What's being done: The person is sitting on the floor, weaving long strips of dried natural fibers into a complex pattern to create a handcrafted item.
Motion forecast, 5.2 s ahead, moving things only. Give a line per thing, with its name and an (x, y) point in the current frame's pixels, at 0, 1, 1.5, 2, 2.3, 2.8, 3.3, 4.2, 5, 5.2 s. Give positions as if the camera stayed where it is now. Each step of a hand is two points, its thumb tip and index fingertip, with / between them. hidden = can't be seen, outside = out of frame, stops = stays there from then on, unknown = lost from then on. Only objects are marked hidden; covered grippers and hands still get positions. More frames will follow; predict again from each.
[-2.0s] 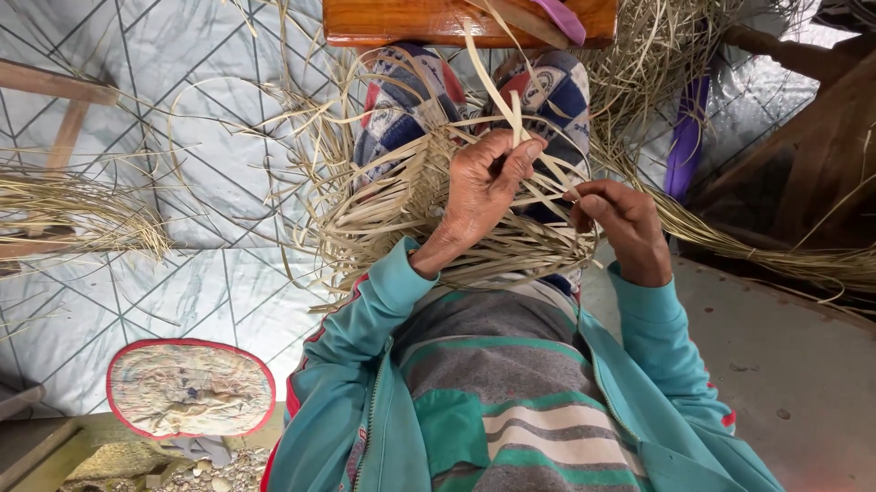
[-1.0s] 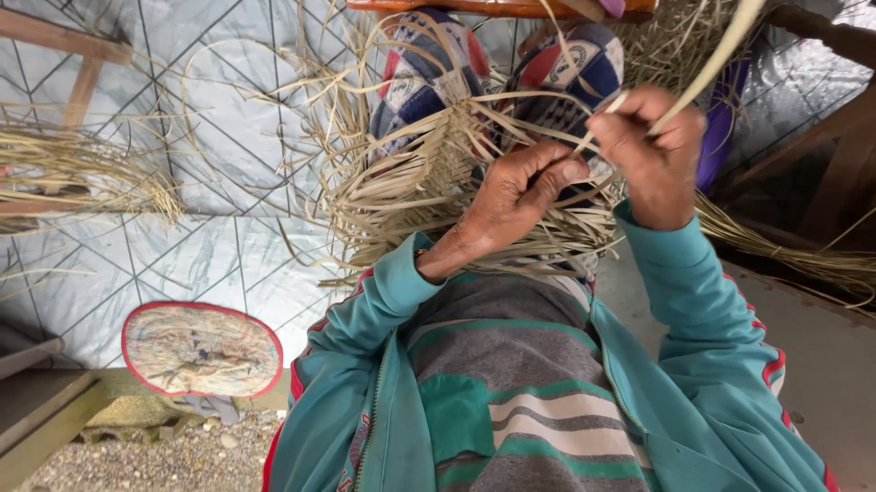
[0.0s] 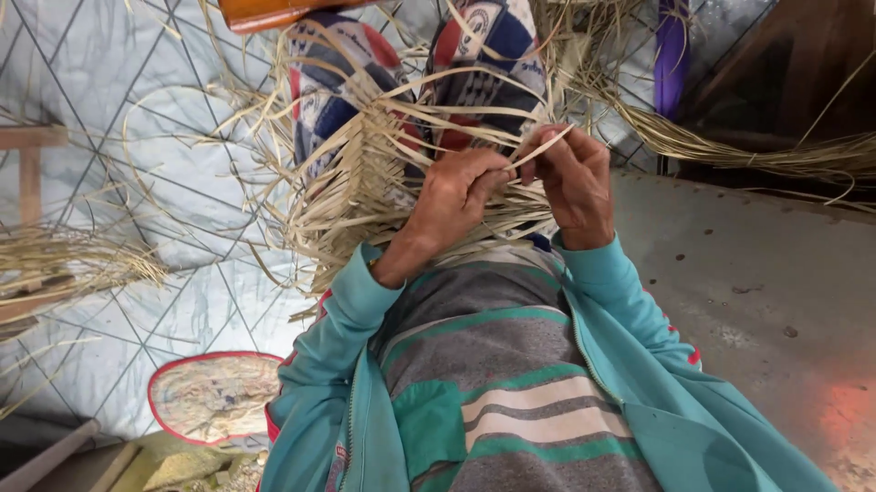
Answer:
long dried fiber strip: (534, 153) (559, 95) (621, 51) outside (512, 64) (495, 93) (489, 117) (450, 81) (379, 92) (382, 91)
left hand: (511, 166)/(515, 162) (490, 189)/(503, 192) (490, 203)/(497, 202) (459, 170)/(464, 159) (479, 114)/(507, 94) (470, 89)/(451, 72) (467, 79)/(474, 94) (408, 109)/(412, 115) (363, 99)/(355, 115) (363, 103)/(362, 121)
right hand: (553, 137)/(534, 133) (586, 51)/(576, 45) outside outside (549, 43)/(535, 57) (474, 114)/(472, 88) (498, 113)/(488, 119) (489, 45)/(492, 50) (392, 83)/(391, 77) (394, 84)/(393, 79)

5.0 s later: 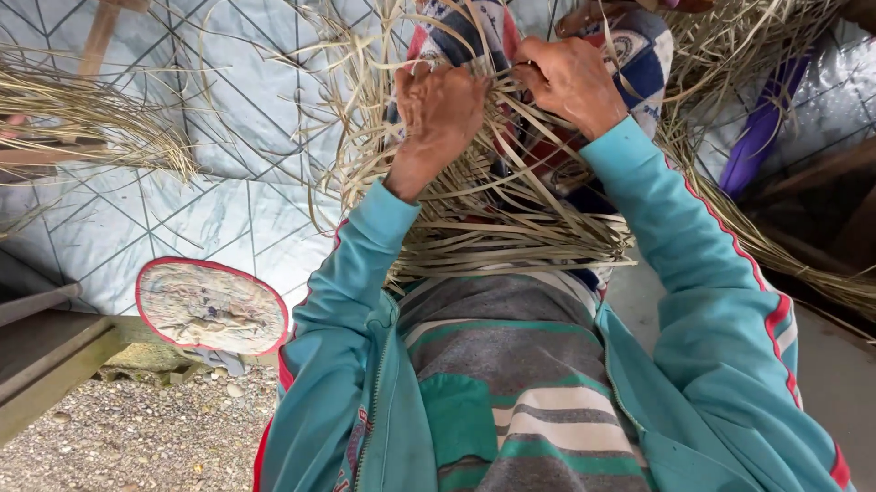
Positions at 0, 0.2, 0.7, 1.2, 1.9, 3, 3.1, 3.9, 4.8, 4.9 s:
partly woven straw piece: (458, 175) (463, 172) (464, 171) (459, 167) (463, 162) (448, 161) stops
long dried fiber strip: (504, 74) (502, 73) (549, 25) (516, 78) (508, 79) (468, 78) (467, 78) (460, 82) hidden hidden
left hand: (487, 75)/(468, 87) (477, 78)/(468, 95) (475, 98)/(477, 97) (483, 104)/(480, 102) (480, 98)/(475, 99) (448, 88)/(442, 96) (446, 91)/(442, 98) (449, 94)/(445, 95) (445, 60)/(435, 101) (450, 71)/(443, 99)
right hand: (520, 69)/(522, 63) (518, 70)/(519, 65) (592, 45)/(586, 36) (556, 68)/(557, 67) (543, 65)/(543, 62) (487, 71)/(494, 67) (487, 71)/(493, 66) (475, 84)/(478, 77) (464, 90)/(475, 78) (463, 91)/(475, 79)

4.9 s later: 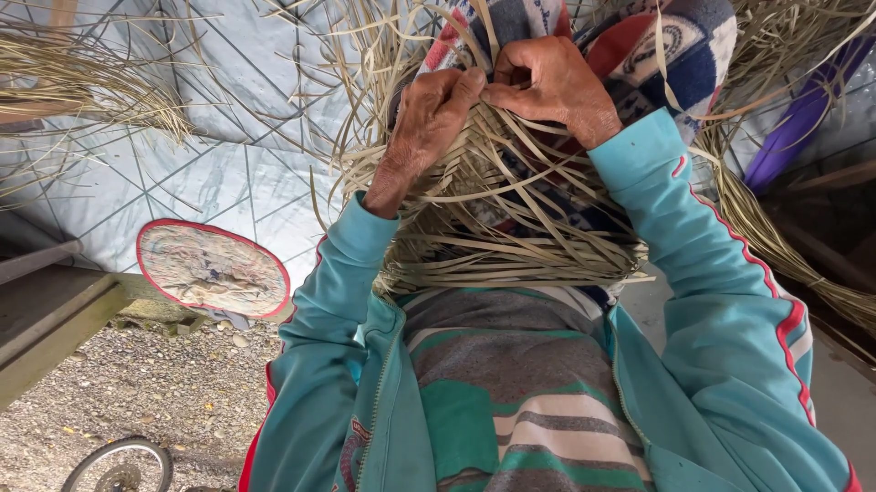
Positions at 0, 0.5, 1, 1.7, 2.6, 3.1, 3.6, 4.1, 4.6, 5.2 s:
partly woven straw piece: (465, 175) (465, 175) (465, 173) (463, 175) (463, 180) (459, 177) (451, 182) stops
left hand: (480, 83)/(467, 111) (473, 100)/(467, 109) (468, 98)/(469, 106) (474, 101)/(478, 102) (472, 91)/(481, 94) (468, 87)/(478, 93) (489, 74)/(483, 88) (479, 76)/(472, 86) (491, 74)/(487, 76) (500, 82)/(493, 88)
right hand: (490, 98)/(504, 85) (492, 92)/(506, 85) (503, 91)/(504, 76) (522, 89)/(525, 81) (488, 80)/(484, 71) (492, 99)/(503, 93) (491, 112)/(506, 101) (509, 109)/(525, 104) (521, 90)/(519, 74) (514, 75)/(516, 59)

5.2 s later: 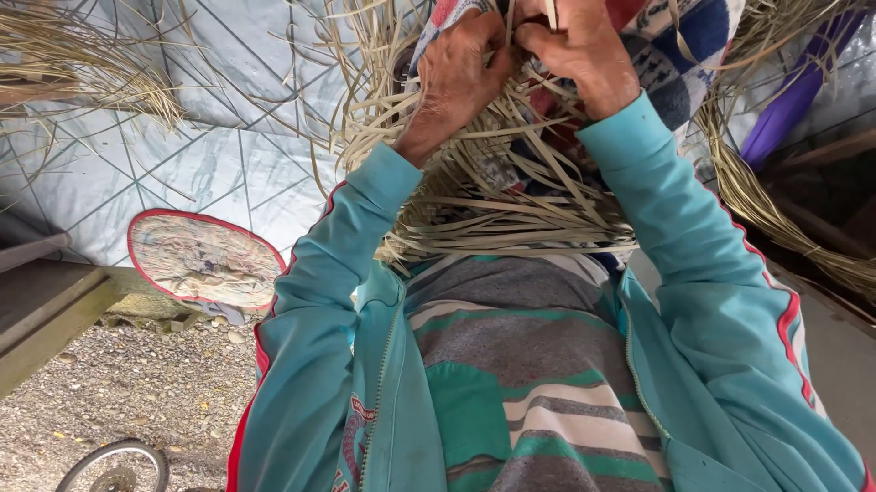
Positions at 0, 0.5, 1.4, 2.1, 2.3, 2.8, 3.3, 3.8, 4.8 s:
left hand: (503, 49)/(495, 54) (502, 46)/(498, 51) (506, 33)/(506, 51) (507, 41)/(503, 49) (511, 49)/(513, 34) (513, 47)/(505, 59) (497, 41)/(505, 49) (510, 27)/(506, 42) (530, 31)/(519, 35)
right hand: (519, 33)/(522, 15) (516, 27)/(528, 30) (555, 41)/(554, 33) (539, 59)/(540, 49) (540, 31)/(549, 23) (530, 32)/(530, 24) (538, 47)/(542, 31) (558, 49)/(558, 43) (555, 20)/(551, 15)

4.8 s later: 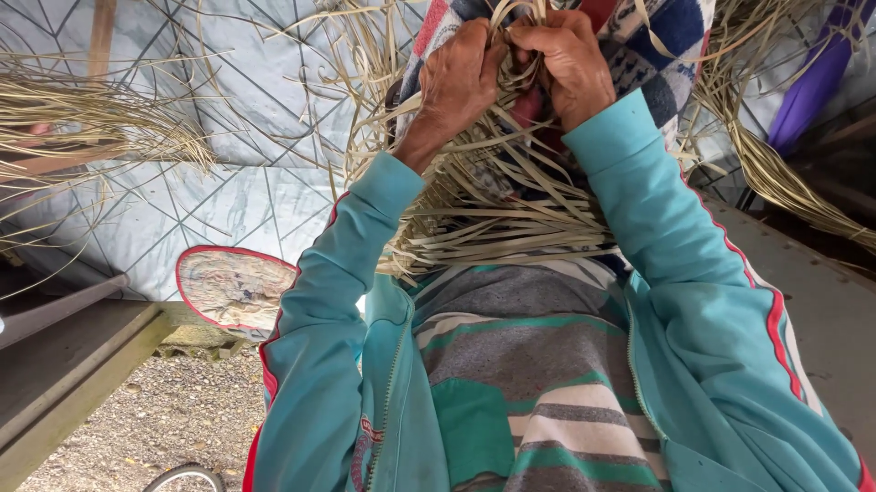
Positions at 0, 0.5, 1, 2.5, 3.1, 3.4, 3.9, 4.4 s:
left hand: (496, 45)/(486, 51) (491, 55)/(491, 63) (485, 56)/(489, 68) (491, 50)/(486, 60) (522, 59)/(507, 65) (512, 52)/(503, 66) (496, 51)/(499, 58) (516, 50)/(514, 56)
right hand: (519, 32)/(516, 27) (517, 43)/(504, 16) (503, 39)/(502, 10) (532, 49)/(542, 41) (524, 27)/(522, 35) (532, 26)/(529, 28) (528, 63)/(523, 43) (531, 20)/(552, 0)

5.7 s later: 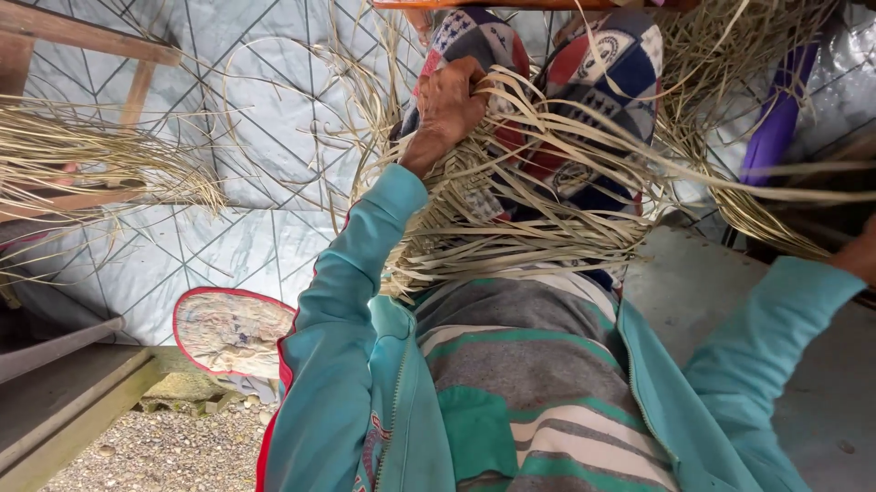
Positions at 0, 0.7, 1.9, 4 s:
left hand: (485, 88)/(480, 93) (473, 97)/(473, 88) (488, 89)/(482, 85) (465, 132)/(451, 97)
right hand: (861, 139)/(843, 132) (524, 51)/(516, 42) (760, 42)/(730, 90) (529, 133)/(522, 109)

